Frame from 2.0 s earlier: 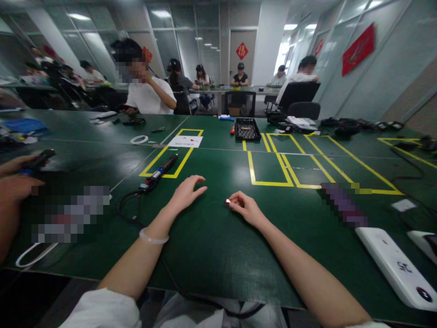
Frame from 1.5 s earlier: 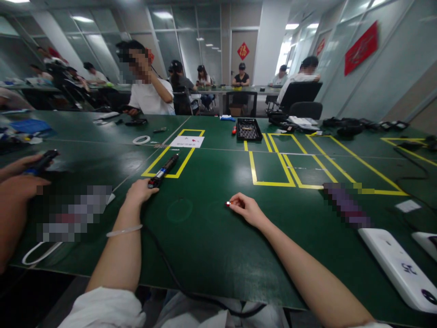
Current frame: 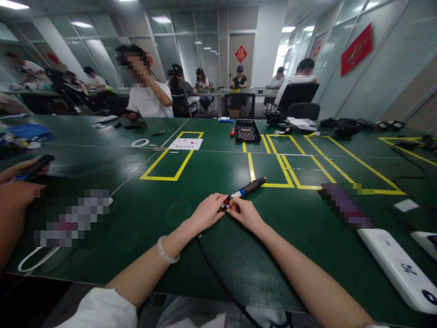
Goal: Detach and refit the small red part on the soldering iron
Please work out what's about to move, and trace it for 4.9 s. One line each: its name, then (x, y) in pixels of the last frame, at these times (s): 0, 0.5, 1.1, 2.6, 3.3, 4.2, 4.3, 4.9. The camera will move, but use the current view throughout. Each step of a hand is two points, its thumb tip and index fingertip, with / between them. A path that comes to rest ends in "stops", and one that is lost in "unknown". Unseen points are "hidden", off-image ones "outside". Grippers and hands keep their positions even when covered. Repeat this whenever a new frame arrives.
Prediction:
black and blue corded soldering iron: (242, 192) (243, 192) (216, 183) (162, 171) (159, 175) stops
left hand: (224, 212)/(230, 197) (231, 210)/(235, 194) (207, 200)/(208, 185) (156, 179)/(153, 178) (229, 208)/(231, 201) (228, 204)/(229, 202) (219, 196)/(220, 192) (156, 193)/(149, 188)

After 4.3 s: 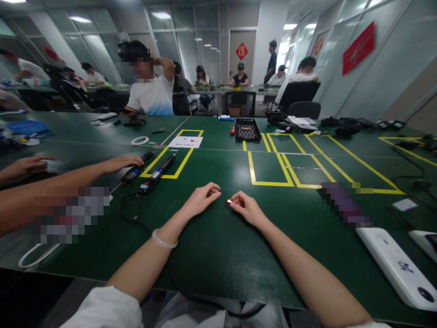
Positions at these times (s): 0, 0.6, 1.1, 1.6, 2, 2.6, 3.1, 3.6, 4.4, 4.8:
black and blue corded soldering iron: (159, 173) (159, 172) (183, 170) (234, 185) (238, 188) (239, 188) (239, 187) (199, 176) (153, 172) (154, 174)
left hand: (219, 194)/(221, 190) (156, 190)/(149, 185) (179, 189)/(175, 181) (220, 205)/(222, 194) (223, 209)/(227, 190) (223, 208)/(229, 193) (230, 206)/(234, 188) (191, 192)/(192, 177) (149, 184)/(144, 184) (207, 193)/(209, 191)

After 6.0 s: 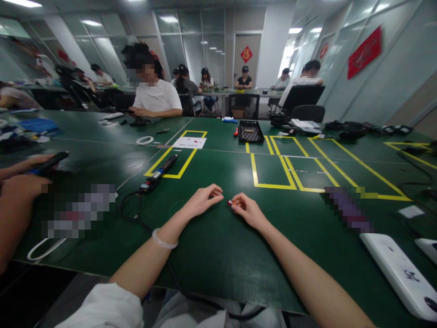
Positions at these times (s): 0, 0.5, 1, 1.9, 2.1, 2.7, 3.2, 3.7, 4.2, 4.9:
black and blue corded soldering iron: (160, 173) (160, 172) (185, 172) (239, 188) (238, 188) (240, 189) (199, 178) (168, 171) (170, 170) (168, 173)
left hand: (222, 197)/(222, 193) (155, 186)/(147, 181) (181, 188)/(179, 180) (223, 209)/(228, 192) (223, 208)/(228, 193) (231, 206)/(234, 189) (192, 194)/(191, 180) (162, 185)/(156, 176) (184, 179)/(182, 179) (230, 208)/(231, 203)

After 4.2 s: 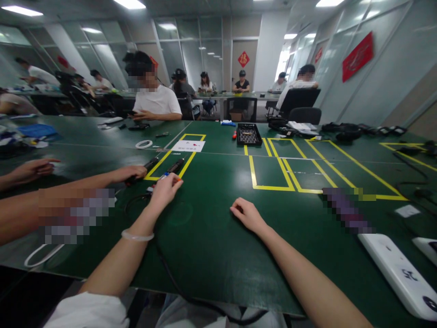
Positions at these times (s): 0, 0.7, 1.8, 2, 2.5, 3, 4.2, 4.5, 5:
black and blue corded soldering iron: (169, 174) (168, 177) (168, 177) (168, 177) (195, 177) (241, 191) (223, 186) (186, 178) (165, 174)
left hand: (183, 182)/(181, 182) (229, 210)/(229, 206) (176, 188)/(168, 178) (161, 193)/(154, 189) (191, 193)/(189, 185) (227, 211)/(230, 193) (214, 202)/(217, 186) (179, 191)/(178, 179) (158, 187)/(154, 188)
right hand: (232, 209)/(234, 213) (231, 209)/(231, 207) (229, 208)/(231, 207) (229, 208)/(231, 207) (230, 207)/(230, 205) (232, 208)/(232, 208) stops

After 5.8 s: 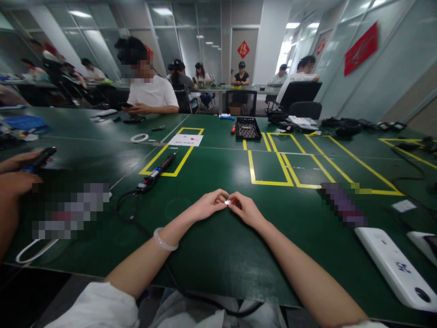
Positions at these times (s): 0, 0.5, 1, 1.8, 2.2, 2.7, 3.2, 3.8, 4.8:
black and blue corded soldering iron: (157, 171) (157, 171) (157, 171) (191, 170) (232, 182) (238, 187) (239, 186) (188, 172) (160, 169)
left hand: (228, 205)/(231, 199) (229, 204)/(230, 200) (180, 180)/(172, 169) (187, 187)/(183, 176) (223, 201)/(223, 187) (227, 208)/(229, 191) (230, 203)/(231, 187) (181, 186)/(179, 175) (185, 179)/(184, 179)
right hand: (229, 205)/(228, 203) (230, 200)/(231, 202) (229, 203)/(229, 201) (228, 203)/(229, 200) (231, 202)/(231, 201) (230, 206)/(228, 205) (231, 202)/(229, 203) (234, 204)/(233, 205) (232, 204)/(235, 208)

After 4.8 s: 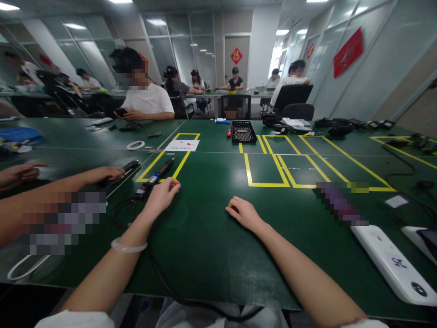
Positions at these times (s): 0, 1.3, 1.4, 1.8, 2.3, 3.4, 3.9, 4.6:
black and blue corded soldering iron: (156, 177) (156, 177) (156, 177) (155, 178) (177, 176) (230, 190) (231, 187) (161, 177)
left hand: (180, 186)/(179, 186) (222, 207)/(224, 206) (214, 200)/(215, 198) (151, 193)/(141, 187) (174, 191)/(171, 184) (223, 212)/(224, 194) (223, 205)/(223, 190) (156, 190)/(152, 182)
right hand: (227, 209)/(230, 213) (223, 208)/(224, 206) (224, 207)/(224, 205) (222, 209)/(224, 207) (223, 208)/(224, 206) (225, 207)/(222, 208) (230, 206)/(227, 206) (230, 208)/(228, 209)

